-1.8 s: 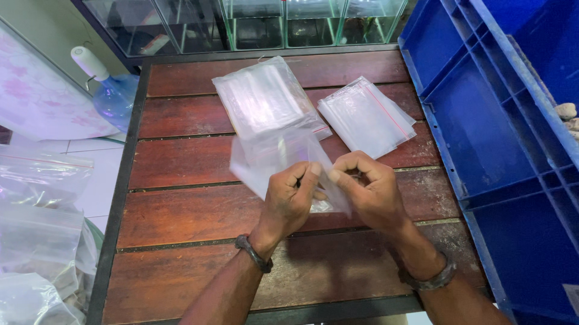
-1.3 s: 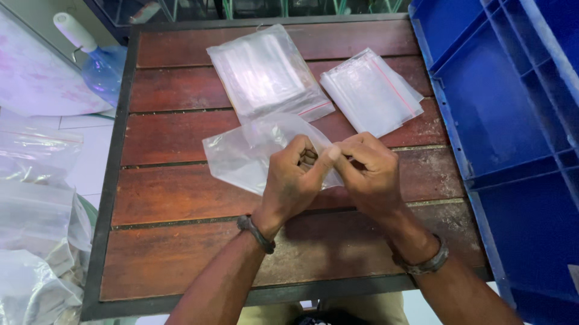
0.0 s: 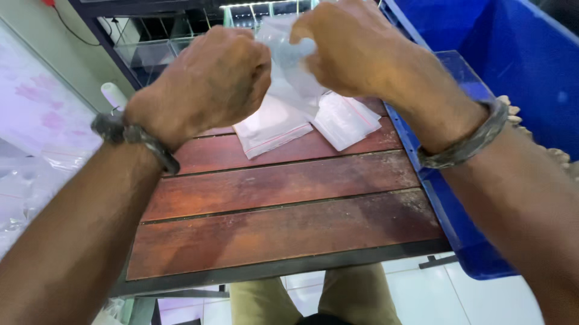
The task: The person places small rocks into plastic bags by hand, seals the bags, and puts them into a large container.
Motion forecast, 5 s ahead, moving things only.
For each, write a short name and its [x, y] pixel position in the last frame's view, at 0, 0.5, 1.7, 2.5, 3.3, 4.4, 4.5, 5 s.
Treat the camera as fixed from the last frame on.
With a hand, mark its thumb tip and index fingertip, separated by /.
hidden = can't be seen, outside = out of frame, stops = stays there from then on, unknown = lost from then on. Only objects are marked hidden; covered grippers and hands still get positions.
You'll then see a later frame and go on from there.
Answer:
clear zip bag: [289, 68] [377, 120] [466, 132] [467, 139] [461, 141] [464, 134] [461, 132] [468, 132]
handful of small rocks: hidden hidden hidden [492, 177] [521, 68] [451, 151] [450, 149] [460, 153]
left hand: [258, 66]/[248, 86] [366, 120]/[338, 106] [444, 131]/[431, 128] [455, 127]/[443, 128] [450, 131]/[448, 130] [448, 131]/[449, 126] [439, 129]/[447, 125] [449, 129]/[452, 130]
right hand: [311, 58]/[293, 43] [428, 100]/[391, 94] [479, 186]/[463, 168] [488, 183]/[471, 176] [495, 79]/[471, 78] [477, 70]/[463, 81] [511, 61]/[491, 73] [456, 168]/[438, 141]

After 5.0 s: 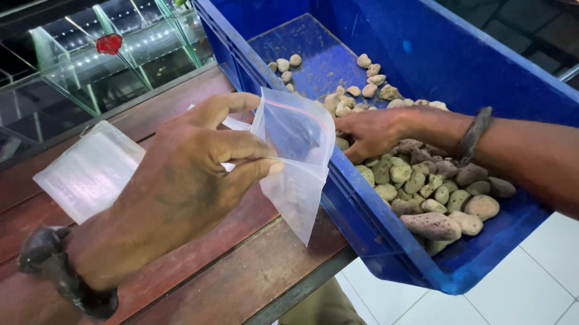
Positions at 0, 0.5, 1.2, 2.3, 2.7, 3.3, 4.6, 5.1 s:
clear zip bag: [297, 162] [296, 156] [291, 170] [284, 184] [285, 173] [279, 162] [272, 175] [268, 171]
handful of small rocks: [297, 194] [294, 190] [286, 208] hidden hidden hidden hidden hidden
handful of small rocks: hidden hidden [359, 80] [278, 123] hidden hidden hidden hidden
handful of small rocks: hidden hidden hidden hidden hidden [348, 139] [265, 146] hidden
left hand: [273, 168]/[279, 165] [275, 161]/[275, 157] [268, 173]/[269, 175] [266, 175]/[267, 173] [259, 175]/[258, 175] [252, 177]/[251, 185] [249, 173]/[266, 159] [238, 123]/[238, 77]
right hand: [332, 164]/[311, 132] [330, 162]/[324, 150] [352, 92]/[339, 95] [271, 152]/[246, 137] [341, 98]/[339, 103] [349, 155]/[358, 145] [242, 117]/[236, 129] [298, 170]/[299, 178]

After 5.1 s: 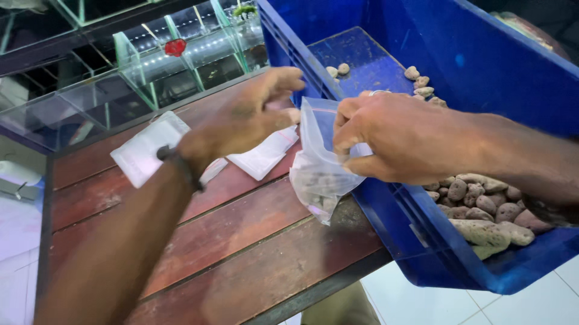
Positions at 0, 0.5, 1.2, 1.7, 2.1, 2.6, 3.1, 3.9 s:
clear zip bag: [321, 162] [271, 159] [211, 188] [209, 178] [216, 181] [208, 189] [204, 197] [202, 211]
left hand: [301, 117]/[303, 77] [209, 135]/[223, 138] [230, 235]/[215, 195] [214, 214]/[212, 192] [193, 189]/[201, 193] [168, 193]/[189, 192] [154, 183]/[171, 202] [168, 184]/[165, 184]
right hand: [350, 164]/[349, 172] [327, 113]/[332, 122] [208, 135]/[200, 110] [226, 226]/[226, 188] [233, 157]/[233, 168] [235, 158]/[233, 171] [242, 156]/[238, 173] [204, 170]/[206, 161]

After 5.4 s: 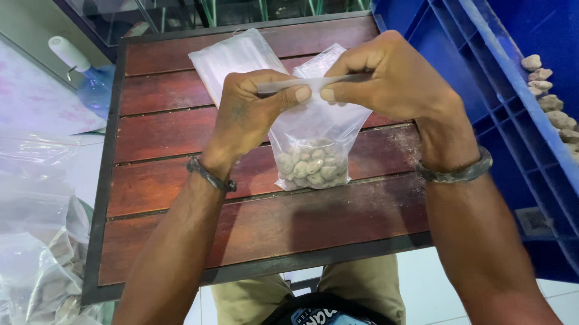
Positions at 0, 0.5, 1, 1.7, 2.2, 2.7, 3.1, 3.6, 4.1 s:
clear zip bag: [315, 135] [309, 137] [295, 161] outside outside outside outside hidden hidden
left hand: [309, 91]/[307, 88] [305, 97]/[310, 93] [177, 242]/[180, 177] outside outside outside [47, 203]/[1, 174] [319, 158]/[319, 128] [355, 146]/[339, 114]
right hand: [322, 93]/[325, 93] [359, 98]/[365, 44] [268, 115]/[291, 120] outside outside outside [152, 181]/[134, 171] [365, 97]/[382, 86] [376, 81]/[378, 78]

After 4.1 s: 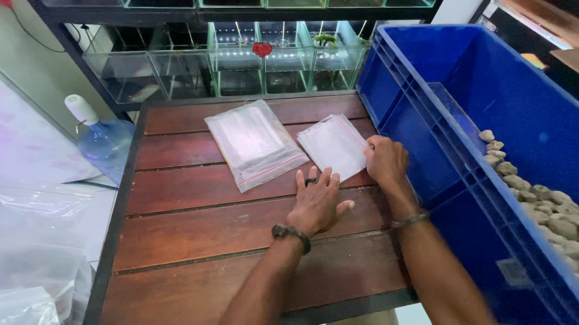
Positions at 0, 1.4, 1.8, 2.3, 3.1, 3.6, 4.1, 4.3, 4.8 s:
clear zip bag: [337, 146] [273, 171] [275, 175] [286, 175] [284, 173] [282, 172] [296, 174] [309, 165] [316, 191]
left hand: [351, 204]/[335, 175] [310, 190]/[301, 183] [313, 206]/[297, 172] [321, 205]/[308, 180] [307, 191]/[310, 189] [309, 188]/[309, 192] [292, 186]/[286, 187] [290, 182]/[294, 168] [308, 217]/[278, 192]
right hand: [364, 147]/[365, 145] [303, 188]/[304, 182] [312, 187]/[305, 189] [311, 191]/[315, 196] [309, 188]/[313, 191] [311, 184]/[308, 190] [331, 169]/[336, 174] [339, 158]/[326, 160] [343, 144]/[319, 142]

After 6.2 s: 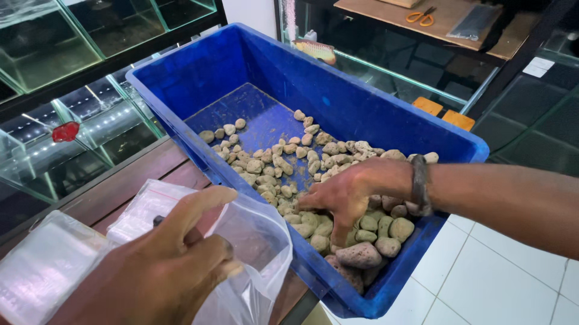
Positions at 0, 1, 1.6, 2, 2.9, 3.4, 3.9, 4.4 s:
clear zip bag: [249, 262] [239, 215] [232, 232] [240, 245] [233, 231] [227, 222] [231, 217] [243, 224]
handful of small rocks: hidden [322, 214] [287, 157] [220, 181] [233, 252] [238, 253] [237, 254] [246, 252]
left hand: [229, 283]/[211, 271] [219, 240]/[229, 230] [214, 234]/[202, 249] [209, 234]/[224, 232] [203, 226]/[222, 217] [190, 228]/[202, 227] [191, 244]/[205, 218] [211, 232]/[225, 220]
right hand: [337, 248]/[297, 203] [336, 232]/[327, 221] [286, 182]/[274, 180] [212, 207]/[229, 213] [170, 161]/[198, 190] [267, 211]/[267, 216] [323, 254]/[298, 216] [335, 247]/[307, 227]

